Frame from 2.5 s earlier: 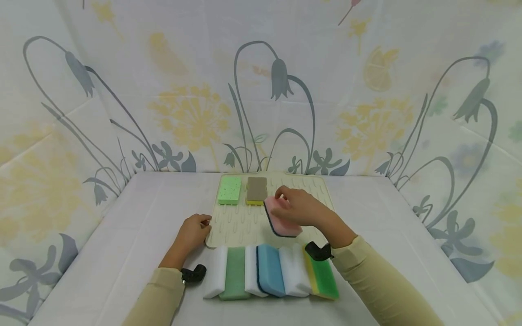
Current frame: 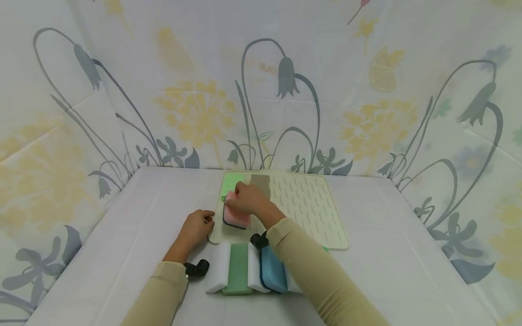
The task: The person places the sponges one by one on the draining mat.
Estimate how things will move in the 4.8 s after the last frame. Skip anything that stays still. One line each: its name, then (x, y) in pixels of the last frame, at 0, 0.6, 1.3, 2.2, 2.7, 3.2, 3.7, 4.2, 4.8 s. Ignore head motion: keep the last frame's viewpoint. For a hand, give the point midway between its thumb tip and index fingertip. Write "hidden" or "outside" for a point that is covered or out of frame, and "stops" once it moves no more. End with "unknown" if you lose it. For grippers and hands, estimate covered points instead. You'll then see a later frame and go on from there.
pink sponge with dark scouring pad: (237, 211) (231, 215) stops
right hand: (235, 197) (229, 203) (224, 206) (231, 206) (241, 208) (255, 210) (269, 216) (284, 221) (301, 227)

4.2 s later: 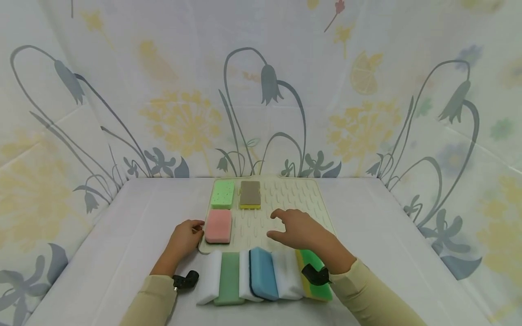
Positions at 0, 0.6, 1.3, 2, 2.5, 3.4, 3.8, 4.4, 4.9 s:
green and yellow sponge: (314, 275) (314, 275) (314, 275) (313, 273) (314, 272) (311, 258) (304, 244) (295, 227) (286, 215)
right hand: (272, 227) (289, 231) (305, 251) (303, 259) (305, 258) (305, 245) (298, 233) (288, 217) (280, 206)

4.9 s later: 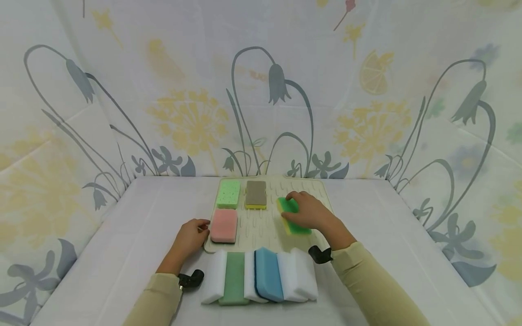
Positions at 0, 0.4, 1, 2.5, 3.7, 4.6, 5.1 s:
green and yellow sponge: (293, 216) (289, 211) (283, 209) (276, 199) (275, 195) stops
right hand: (286, 206) (282, 202) (276, 198) (272, 189) (272, 187) (279, 197) (282, 211)

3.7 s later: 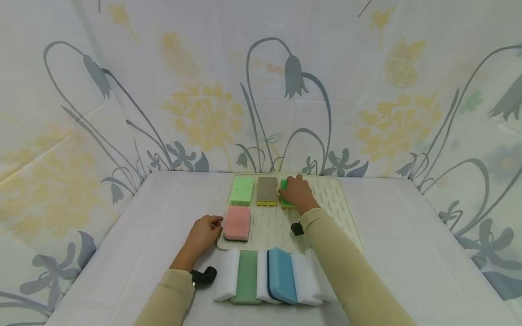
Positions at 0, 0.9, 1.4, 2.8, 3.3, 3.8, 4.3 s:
right hand: (285, 185) (293, 196) (297, 210) (314, 250) (313, 265) (315, 265) (315, 260)

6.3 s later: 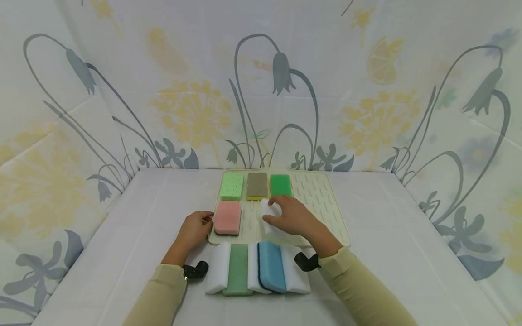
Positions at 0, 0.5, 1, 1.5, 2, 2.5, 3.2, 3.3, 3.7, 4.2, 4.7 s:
white sponge: (275, 220) (268, 217) (264, 216) (262, 213) (260, 215) (256, 218) stops
right hand: (269, 211) (262, 209) (259, 209) (256, 206) (252, 208) (251, 211) (251, 216) (251, 216) (251, 213) (256, 212) (262, 214)

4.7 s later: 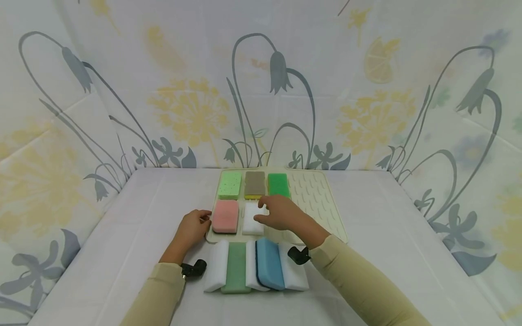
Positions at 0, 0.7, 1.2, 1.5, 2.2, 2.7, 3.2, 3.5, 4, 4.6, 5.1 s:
white sponge: (294, 269) (294, 269) (294, 269) (294, 269) (294, 269) (293, 267) (295, 266) (297, 265) (298, 257) (296, 243) (294, 234)
right hand: (259, 213) (270, 224) (279, 234) (283, 239) (287, 249) (286, 250) (288, 249) (290, 248) (291, 241) (288, 229) (286, 222)

